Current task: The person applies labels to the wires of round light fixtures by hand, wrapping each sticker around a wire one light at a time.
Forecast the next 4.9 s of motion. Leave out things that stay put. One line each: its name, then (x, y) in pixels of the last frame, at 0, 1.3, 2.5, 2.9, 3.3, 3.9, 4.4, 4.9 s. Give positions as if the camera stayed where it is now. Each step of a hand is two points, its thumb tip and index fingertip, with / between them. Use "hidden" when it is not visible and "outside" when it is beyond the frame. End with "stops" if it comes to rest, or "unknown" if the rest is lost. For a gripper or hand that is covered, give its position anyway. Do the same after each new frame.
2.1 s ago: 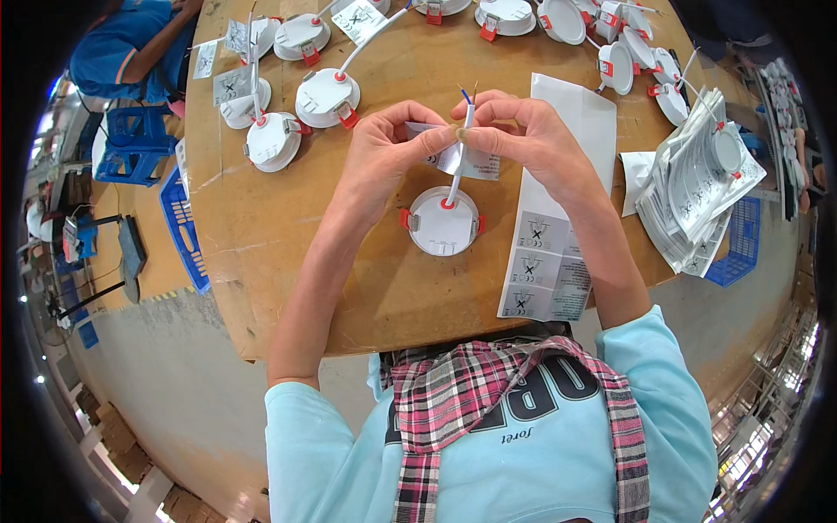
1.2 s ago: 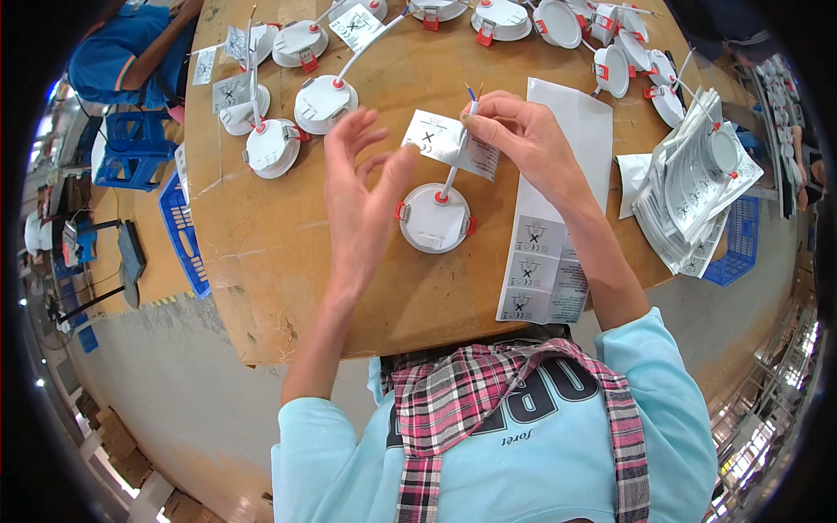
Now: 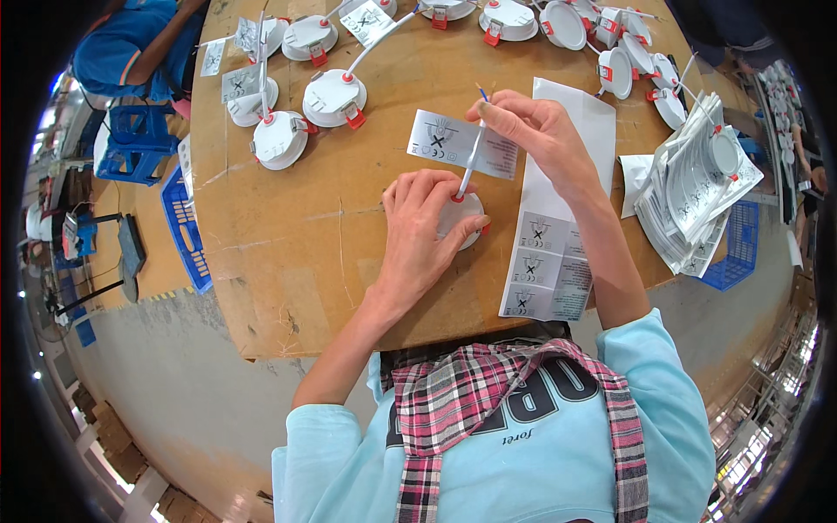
round white light fixture with wire: (459, 218) (463, 196) (459, 191) (458, 190) (460, 194) (486, 192) (478, 185) (474, 185)
silver printed label sticker: (462, 144) (465, 131) (469, 113) (468, 109) (473, 114) (494, 121) (482, 106) (482, 104)
left hand: (479, 223)/(465, 191) (461, 123)/(472, 118) (449, 102)/(464, 103) (464, 113)/(474, 102) (497, 111)/(496, 109) (492, 95)/(493, 100) (458, 95)/(470, 98) (454, 95)/(465, 97)
right hand: (482, 124)/(477, 132) (494, 141)/(505, 130) (499, 105)/(498, 102) (500, 102)/(502, 97) (501, 108)/(500, 103) (514, 116)/(514, 110) (505, 101)/(513, 98) (505, 94)/(507, 91)

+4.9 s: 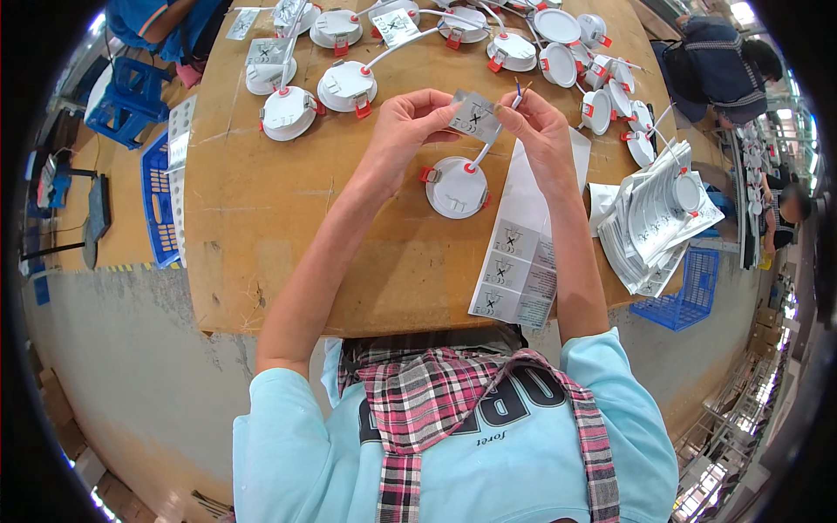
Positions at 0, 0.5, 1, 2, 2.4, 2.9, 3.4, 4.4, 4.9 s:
silver printed label sticker: (476, 118) (477, 117) (483, 107) (492, 119) (499, 129) (501, 124) (496, 122) (490, 127) (483, 129)
left hand: (454, 105)/(462, 110) (455, 105)/(467, 109) (466, 111)/(477, 109) (477, 111)/(483, 119) (480, 111)/(483, 118) (484, 107)/(489, 114) (484, 106)/(491, 110) (481, 113)/(490, 115) (472, 114)/(482, 113)
right hand: (498, 112)/(500, 111) (502, 112)/(500, 109) (517, 98)/(525, 65) (515, 126)/(526, 116) (531, 148)/(532, 137) (517, 122)/(522, 111) (504, 109)/(507, 105) (499, 114)/(503, 100) (493, 115)/(490, 105)

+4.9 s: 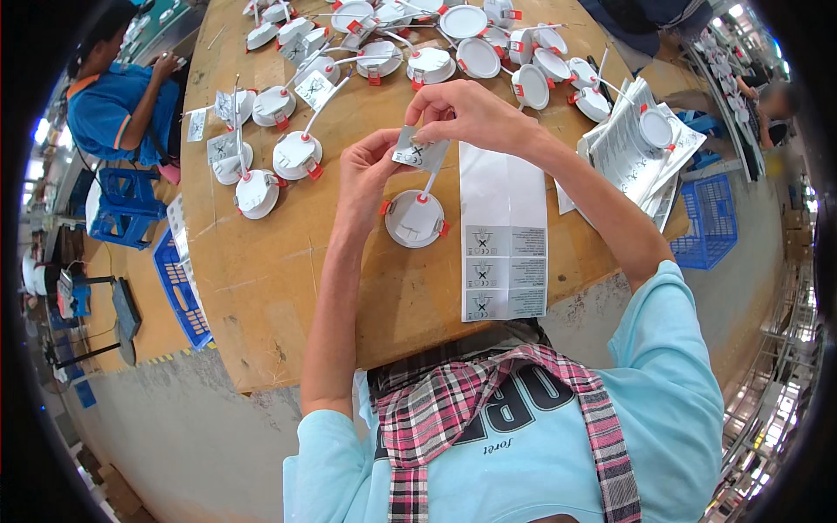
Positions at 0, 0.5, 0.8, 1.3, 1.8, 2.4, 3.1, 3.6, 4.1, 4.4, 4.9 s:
silver printed label sticker: (420, 150) (418, 148) (418, 147) (419, 148) (419, 148) (422, 147) (425, 150) (412, 148) (402, 147) (404, 141) (405, 136)
left hand: (405, 141)/(416, 135) (400, 140)/(408, 132) (404, 141)/(413, 133) (405, 141)/(414, 135) (405, 142)/(414, 136) (402, 143)/(418, 133) (406, 139)/(414, 135) (390, 142)/(400, 137) (380, 136)/(390, 138) (381, 131)/(388, 131) (384, 128)/(385, 125)
right hand: (422, 135)/(418, 126) (420, 136)/(408, 105) (423, 134)/(407, 104) (424, 135)/(410, 104) (423, 136)/(409, 104) (426, 135)/(413, 105) (424, 133)/(417, 112) (423, 108)/(435, 87) (426, 135)/(405, 126) (429, 131)/(415, 125) (417, 149)/(423, 119)

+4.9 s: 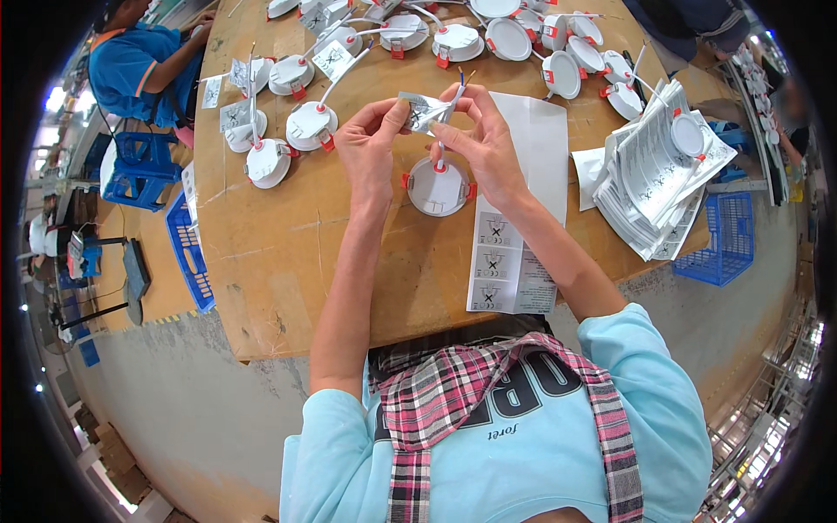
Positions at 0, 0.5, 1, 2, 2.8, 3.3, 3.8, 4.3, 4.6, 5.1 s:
silver printed label sticker: (425, 114) (428, 117) (428, 120) (430, 122) (433, 126) (431, 122) (429, 124) (425, 105) (427, 95) (410, 114)
left hand: (403, 104)/(405, 100) (411, 105)/(413, 102) (405, 109)/(410, 106) (402, 108)/(407, 111) (402, 107)/(415, 116) (398, 110)/(412, 115) (400, 109)/(412, 116) (461, 149)/(453, 143) (446, 142)/(444, 140) (415, 124)/(424, 119)
right hand: (436, 128)/(445, 98) (445, 121)/(449, 100) (456, 106)/(452, 105) (450, 113)/(448, 100) (465, 98)/(450, 110) (466, 91)/(454, 105) (449, 105)/(445, 106) (449, 98)/(449, 104) (451, 87)/(447, 92) (431, 104)/(430, 110)

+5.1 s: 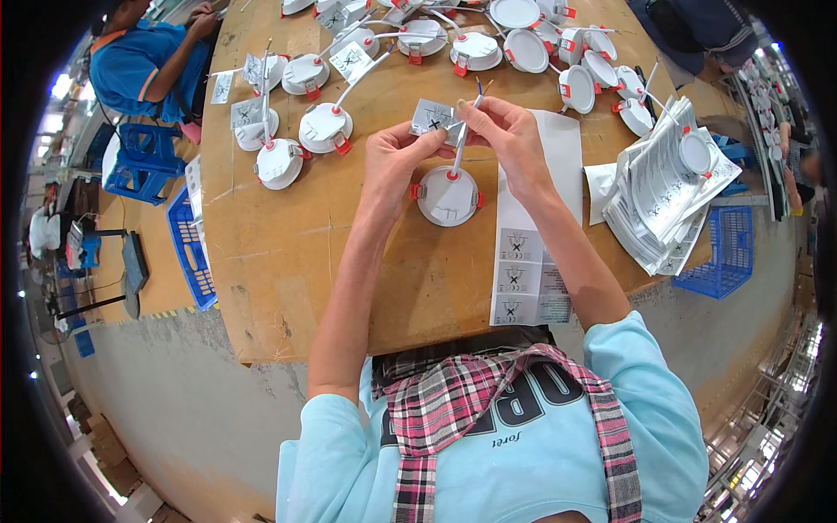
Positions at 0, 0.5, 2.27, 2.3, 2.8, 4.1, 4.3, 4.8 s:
round white light fixture with wire: (447, 196) (444, 200) (430, 202) (429, 202) (429, 203) (420, 230) (426, 230) (434, 215)
silver printed label sticker: (437, 122) (434, 127) (425, 131) (425, 131) (429, 136) (475, 153) stops
left hand: (442, 132)/(450, 127) (439, 138)/(445, 135) (424, 129)/(427, 131) (421, 128)/(426, 131) (417, 123)/(432, 123) (422, 172)/(424, 189) (419, 170)/(432, 187) (443, 177)/(451, 172)
right hand: (460, 113)/(456, 118) (464, 121)/(457, 132) (452, 136)/(445, 133) (453, 134)/(446, 132) (456, 123)/(450, 122) (461, 136)/(453, 134) (462, 128)/(457, 138) (464, 122)/(467, 139)

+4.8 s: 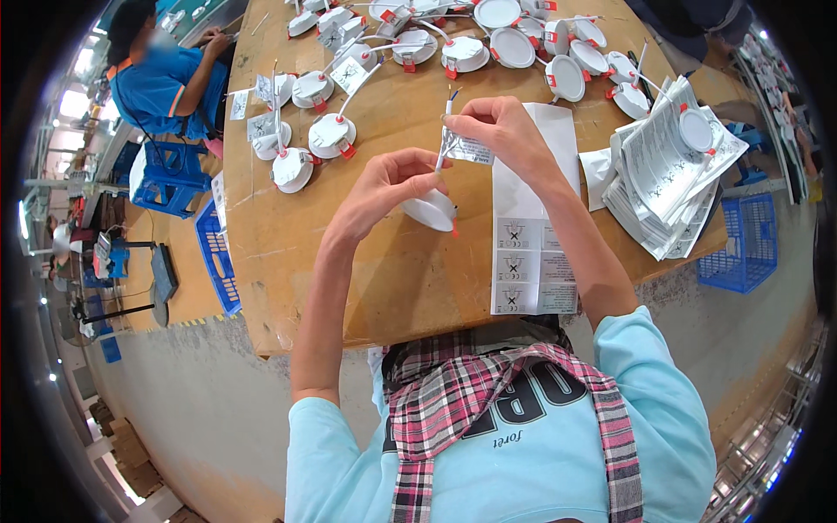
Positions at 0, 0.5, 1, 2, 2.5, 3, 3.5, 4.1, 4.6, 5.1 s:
round white light fixture with wire: (430, 208) (390, 196) (416, 211) (464, 155) (477, 133) (459, 147) (472, 165) (426, 207) (426, 199) (422, 197)
silver printed label sticker: (468, 148) (424, 130) (433, 136) (409, 160) (413, 159) (419, 163) (429, 128) (420, 145) (425, 133) (428, 128)
left hand: (433, 171)/(445, 167) (396, 149)/(403, 152) (420, 156)/(437, 163) (408, 125)/(408, 132) (393, 120)/(396, 122) (421, 151)/(416, 137) (384, 122)/(383, 109) (408, 135)/(419, 140) (386, 127)/(408, 130) (406, 136)/(418, 134)
right hand: (451, 120)/(459, 136) (451, 103)/(442, 123) (442, 126)/(429, 131) (436, 145)/(438, 135) (433, 150)/(432, 146) (441, 144)/(440, 139) (455, 123)/(455, 120) (432, 132)/(435, 143) (442, 125)/(443, 138) (447, 121)/(444, 131)

